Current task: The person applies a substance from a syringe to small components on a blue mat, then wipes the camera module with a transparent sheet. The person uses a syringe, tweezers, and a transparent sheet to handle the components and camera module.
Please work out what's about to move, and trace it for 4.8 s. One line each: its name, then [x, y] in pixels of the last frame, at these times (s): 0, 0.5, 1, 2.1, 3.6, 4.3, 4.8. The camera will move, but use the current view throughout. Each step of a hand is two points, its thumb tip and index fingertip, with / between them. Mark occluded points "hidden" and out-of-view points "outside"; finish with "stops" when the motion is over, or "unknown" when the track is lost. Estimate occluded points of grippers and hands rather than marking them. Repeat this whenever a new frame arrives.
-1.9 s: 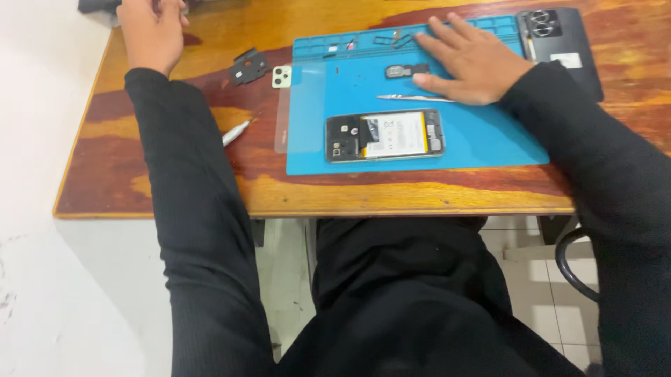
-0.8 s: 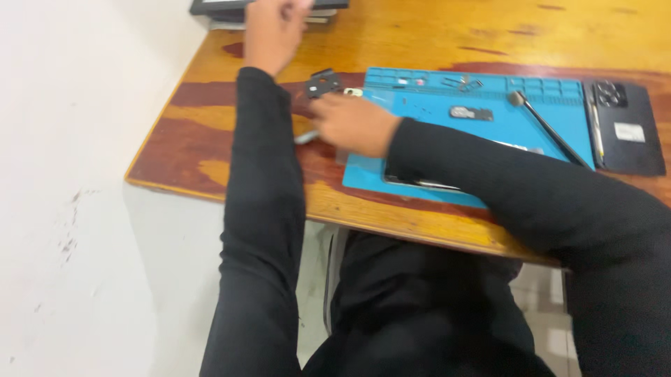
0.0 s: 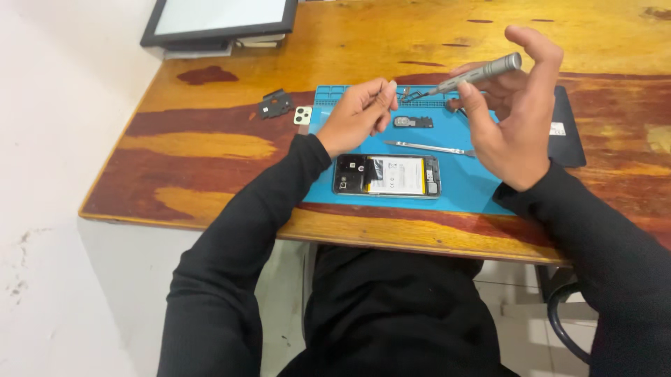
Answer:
gray precision screwdriver: [470, 78] [459, 91] [458, 91] [457, 86] [441, 111] [434, 115] [439, 121]
left hand: [392, 88]/[391, 111] [400, 92]/[402, 119] [399, 92]/[400, 118] [397, 93]/[397, 115] [427, 203]/[435, 155] [427, 194]/[429, 155] [352, 81]/[356, 71]
right hand: [464, 87]/[503, 51] [450, 100]/[481, 64] [450, 99]/[480, 62] [449, 98]/[482, 56] [441, 124]/[433, 68] [433, 126]/[421, 79] [437, 109]/[425, 85]

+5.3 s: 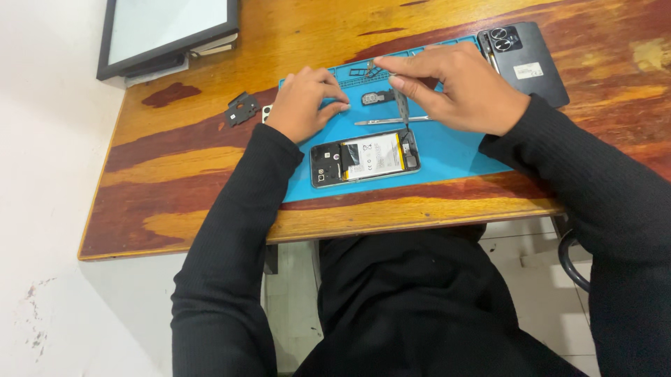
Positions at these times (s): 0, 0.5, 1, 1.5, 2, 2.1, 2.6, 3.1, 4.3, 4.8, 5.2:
gray precision screwdriver: [401, 98] [399, 91] [401, 80] [404, 75] [406, 73] [405, 74] [406, 74] [406, 70] [421, 41] [444, 70] [424, 114]
left hand: [346, 109]/[344, 105] [345, 99]/[342, 93] [362, 93]/[356, 90] [372, 98]/[371, 107] [364, 82]/[366, 104] [363, 82]/[365, 102] [364, 81]/[365, 105] [364, 81]/[365, 104] [423, 176]/[425, 155] [416, 177]/[419, 140] [408, 179]/[415, 134]
right hand: [399, 86]/[380, 60] [394, 99]/[378, 56] [400, 89]/[389, 42] [403, 83]/[406, 41] [406, 79]/[417, 47] [404, 83]/[414, 50] [403, 84]/[415, 53] [405, 79]/[419, 50] [441, 38]/[442, 33] [443, 73]/[447, 55] [427, 124]/[426, 86]

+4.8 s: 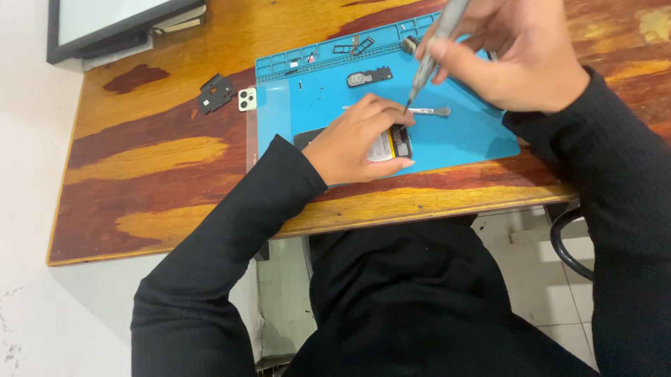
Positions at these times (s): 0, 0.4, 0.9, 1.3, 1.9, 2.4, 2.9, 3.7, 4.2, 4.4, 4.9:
gray precision screwdriver: [435, 47] [413, 98] [411, 103] [408, 111] [410, 120] [412, 127] [405, 128] [407, 128] stops
left hand: [405, 166]/[408, 125] [397, 169]/[404, 119] [399, 168]/[404, 134] [400, 168]/[405, 134] [399, 168]/[406, 133] [398, 168]/[402, 137] [402, 170]/[405, 139] [302, 83]/[304, 72] [323, 98]/[324, 89] [325, 98]/[322, 91] [326, 92]/[320, 87]
right hand: [434, 50]/[438, 29] [416, 110]/[415, 66] [413, 114]/[410, 70] [414, 128]/[407, 89] [413, 138]/[418, 104] [421, 124]/[421, 113] [420, 137]/[400, 113] [426, 148]/[416, 119] [421, 147]/[406, 112] stops

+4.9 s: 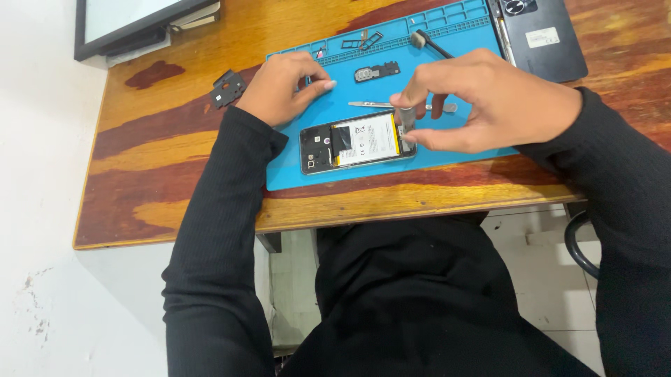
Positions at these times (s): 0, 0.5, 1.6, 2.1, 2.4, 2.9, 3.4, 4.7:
gray precision screwdriver: [408, 121] [405, 121] [409, 64] [409, 66] [415, 58] [405, 61] stops
left hand: [330, 87]/[324, 82] [334, 91]/[329, 84] [367, 86]/[364, 91] [369, 87]/[366, 92] [360, 73]/[363, 85] stops
right hand: [419, 142]/[403, 108] [421, 140]/[399, 107] [417, 70]/[424, 31] [413, 70]/[425, 28] [421, 63]/[441, 20] [418, 64]/[447, 40] stops

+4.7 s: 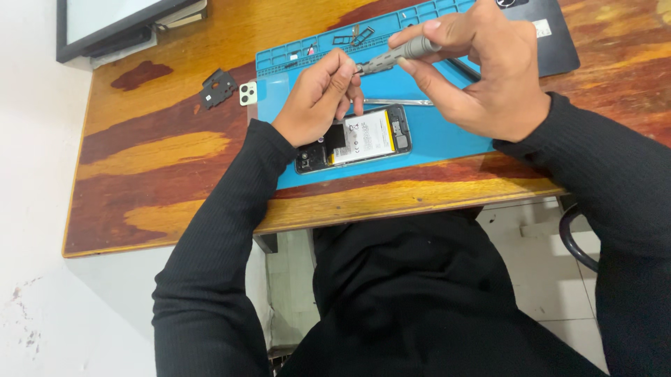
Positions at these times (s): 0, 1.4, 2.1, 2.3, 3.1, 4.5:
gray precision screwdriver: [396, 58] [400, 55] [413, 62] [409, 73] [403, 89] [400, 102]
left hand: [350, 66]/[354, 85] [353, 73]/[358, 86] [396, 162]/[403, 123] [397, 168]/[404, 129] [398, 169]/[400, 134] [347, 84]/[345, 62]
right hand: [410, 59]/[440, 38] [412, 57]/[441, 41] [422, 63]/[425, 25] [412, 72]/[414, 38] [410, 94]/[404, 59] [404, 101]/[407, 78]

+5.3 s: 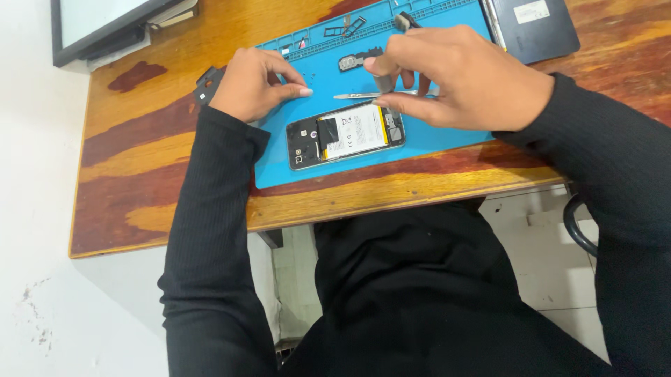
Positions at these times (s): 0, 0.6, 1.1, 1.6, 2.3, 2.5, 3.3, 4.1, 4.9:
gray precision screwdriver: [385, 84] [393, 54] [386, 52] [381, 53] [381, 56] [378, 57] [254, 89] [253, 108] [254, 109]
left hand: [306, 94]/[299, 84] [318, 81]/[308, 79] [341, 75]/[336, 88] [348, 74]/[348, 94] [347, 75]/[349, 94] [345, 75]/[347, 91] [270, 119]/[276, 122] [267, 129]/[265, 113] [286, 75]/[280, 63]
right hand: [386, 104]/[378, 71] [397, 63]/[412, 16] [394, 56]/[413, 20] [390, 57]/[415, 23] [388, 59]/[413, 28] [388, 60]/[413, 37] [254, 94]/[246, 65] [255, 107]/[239, 86] [252, 106]/[235, 92]

